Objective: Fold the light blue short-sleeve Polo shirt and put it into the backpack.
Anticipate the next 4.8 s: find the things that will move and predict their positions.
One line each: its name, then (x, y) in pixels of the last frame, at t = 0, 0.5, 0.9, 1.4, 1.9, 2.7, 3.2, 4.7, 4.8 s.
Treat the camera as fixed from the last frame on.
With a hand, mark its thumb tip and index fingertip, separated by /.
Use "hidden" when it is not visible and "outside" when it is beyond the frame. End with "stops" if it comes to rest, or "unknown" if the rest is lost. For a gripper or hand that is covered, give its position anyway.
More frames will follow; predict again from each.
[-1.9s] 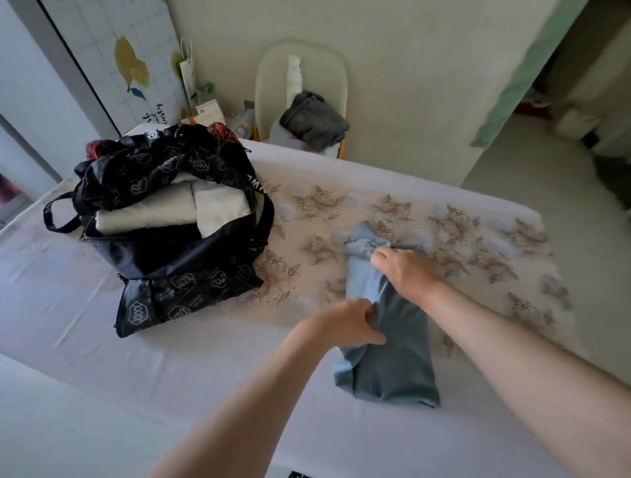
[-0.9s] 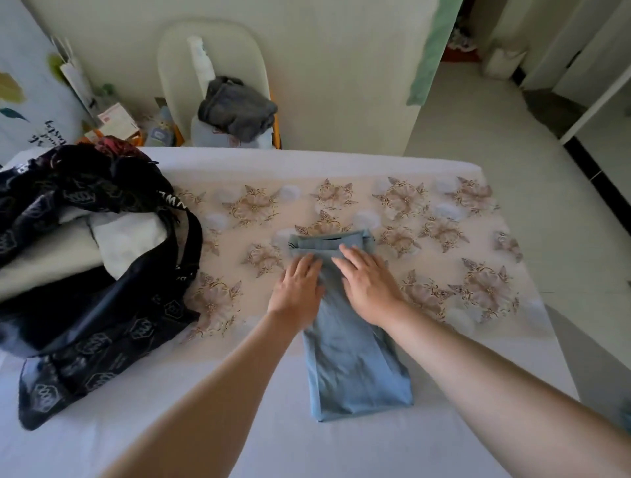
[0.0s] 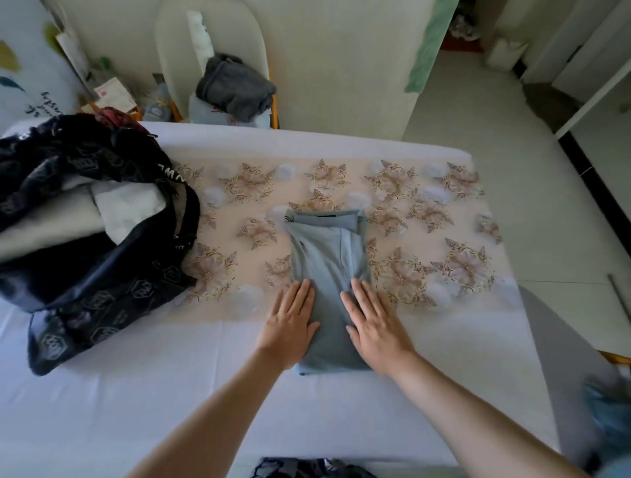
light blue polo shirt: (330, 291) (330, 290) (332, 286) (331, 272) (333, 270) (335, 292) (328, 296) (102, 258) (54, 245)
left hand: (318, 323)/(309, 295) (321, 345)/(327, 324) (307, 321)/(307, 316) (342, 334)/(343, 284) (320, 316)/(326, 280) (328, 284)/(323, 258) (327, 286)/(307, 277) (66, 260)/(77, 231) (15, 252)/(25, 222)
right hand: (349, 325)/(348, 293) (371, 360)/(349, 328) (368, 316)/(357, 309) (353, 281)/(352, 259) (357, 308)/(349, 275) (346, 284)/(344, 264) (347, 292)/(347, 265) (125, 256)/(107, 231) (79, 235)/(55, 212)

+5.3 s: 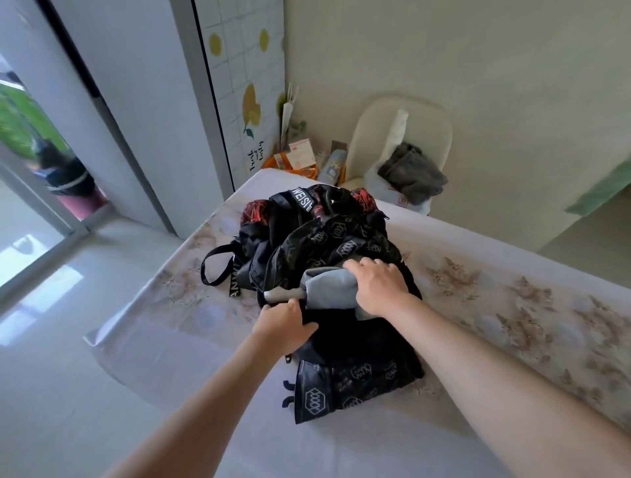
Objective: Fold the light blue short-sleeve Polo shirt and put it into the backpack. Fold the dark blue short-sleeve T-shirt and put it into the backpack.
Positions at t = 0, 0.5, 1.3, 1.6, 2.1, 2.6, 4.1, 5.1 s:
light blue polo shirt: (333, 290) (315, 309) (325, 309) (320, 310) (316, 313) hidden hidden hidden
left hand: (314, 320)/(297, 309) (306, 323)/(309, 320) (296, 316)/(303, 300) (327, 324)/(323, 300) (348, 314)/(342, 297) outside outside unknown
right hand: (368, 284)/(347, 267) (333, 306)/(315, 290) (351, 312)/(349, 297) (331, 319)/(331, 294) (361, 315)/(360, 291) outside outside unknown

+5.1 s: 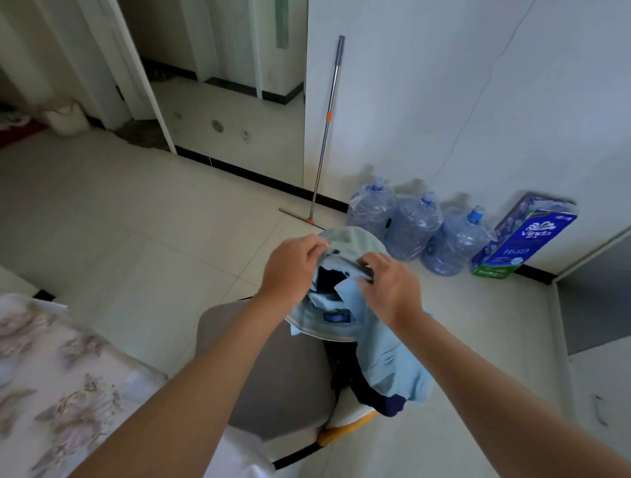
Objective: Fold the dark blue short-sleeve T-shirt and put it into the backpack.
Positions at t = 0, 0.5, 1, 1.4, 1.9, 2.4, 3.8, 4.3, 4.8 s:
light blue garment with pale trim: (355, 301) (355, 293) (343, 274) (296, 252) (11, 334) (9, 454) outside stops
black T-shirt with white lettering: (343, 363) (343, 363) (343, 363) (343, 363) (343, 363) (343, 363) (343, 363) (343, 363) (365, 297)
left hand: (321, 243)/(327, 249) (347, 259)/(355, 250) (332, 258)/(342, 224) (240, 218)/(265, 194) outside outside outside (333, 352)/(335, 333) (387, 366)/(384, 363)
right hand: (361, 278)/(362, 263) (374, 267)/(367, 260) (353, 250)/(336, 233) (293, 278)/(323, 230) (50, 310)/(38, 282) outside/(38, 391) (61, 388)/(54, 367) (376, 335)/(368, 303) (401, 365)/(401, 301)

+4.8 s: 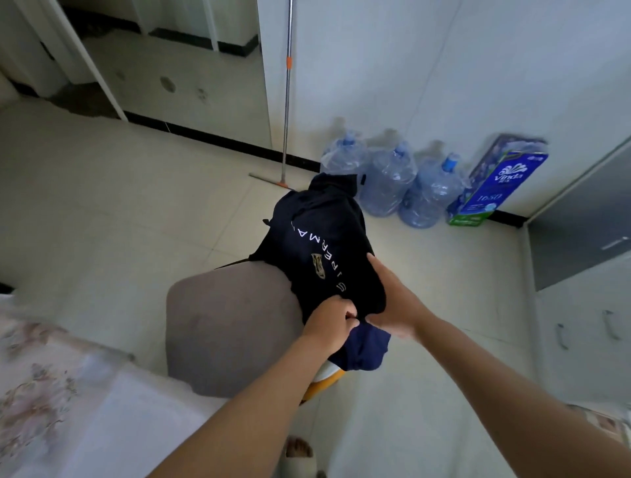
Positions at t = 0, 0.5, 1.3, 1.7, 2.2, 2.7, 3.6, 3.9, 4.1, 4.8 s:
black T-shirt with white lettering: (325, 251) (319, 239) outside hidden outside outside outside outside stops
dark blue T-shirt with tree print: (363, 347) (341, 314) outside outside outside outside outside outside outside outside
left hand: (356, 320)/(354, 317) (347, 291)/(353, 225) outside unknown
right hand: (369, 317)/(367, 253) (360, 271)/(345, 261) (17, 243)/outside outside outside outside unknown

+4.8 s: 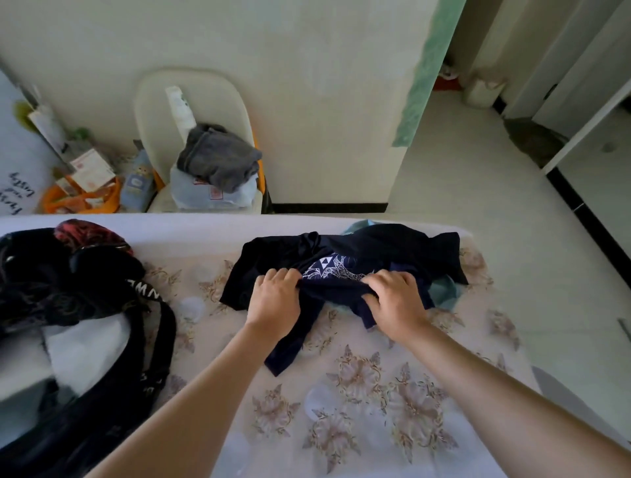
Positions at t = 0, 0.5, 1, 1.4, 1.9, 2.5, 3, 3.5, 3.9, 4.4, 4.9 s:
black T-shirt with white lettering: (385, 251) (385, 251) (385, 251) (385, 251) (385, 251) (356, 284) (340, 262) stops
dark blue T-shirt with tree print: (325, 286) (324, 263) (313, 330) (317, 402) (317, 404) (317, 404) (316, 398) (318, 408) (322, 401) (305, 409) (313, 423)
left hand: (294, 283)/(300, 273) (267, 226)/(271, 218) (247, 426)/(242, 418) outside (339, 333)/(361, 289) (341, 279)/(340, 261) (327, 337)/(336, 321) (289, 392)/(293, 363) outside outside (291, 458)/(293, 401)
right hand: (367, 296)/(363, 284) (406, 247)/(395, 230) (382, 416)/(361, 404) outside (380, 364)/(396, 310) (403, 250)/(400, 239) (385, 346)/(382, 322) (399, 397)/(398, 397) outside/(384, 448) outside (364, 453)/(369, 404)

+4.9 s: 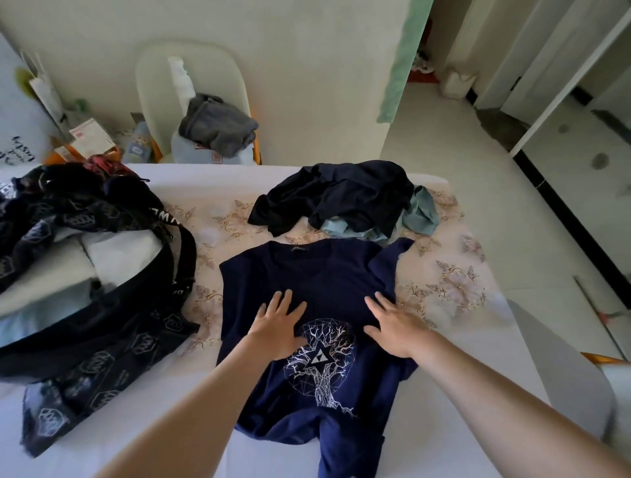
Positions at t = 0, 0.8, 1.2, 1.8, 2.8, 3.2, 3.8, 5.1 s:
dark blue T-shirt with tree print: (315, 340) (333, 342) (326, 337) (320, 325) (315, 304) (316, 308) (313, 290) (315, 289)
left hand: (304, 336)/(303, 297) (235, 257)/(239, 245) (292, 287)/(282, 258) (350, 409)/(350, 379) (309, 373)/(310, 330) (266, 323)/(274, 318) (260, 302)/(237, 277) (305, 345)/(313, 339)
right hand: (364, 326)/(366, 295) (326, 272)/(327, 250) (327, 287)/(337, 262) (403, 376)/(392, 364) (372, 390)/(368, 365) (379, 323)/(378, 338) (350, 307)/(338, 283) (429, 327)/(429, 309)

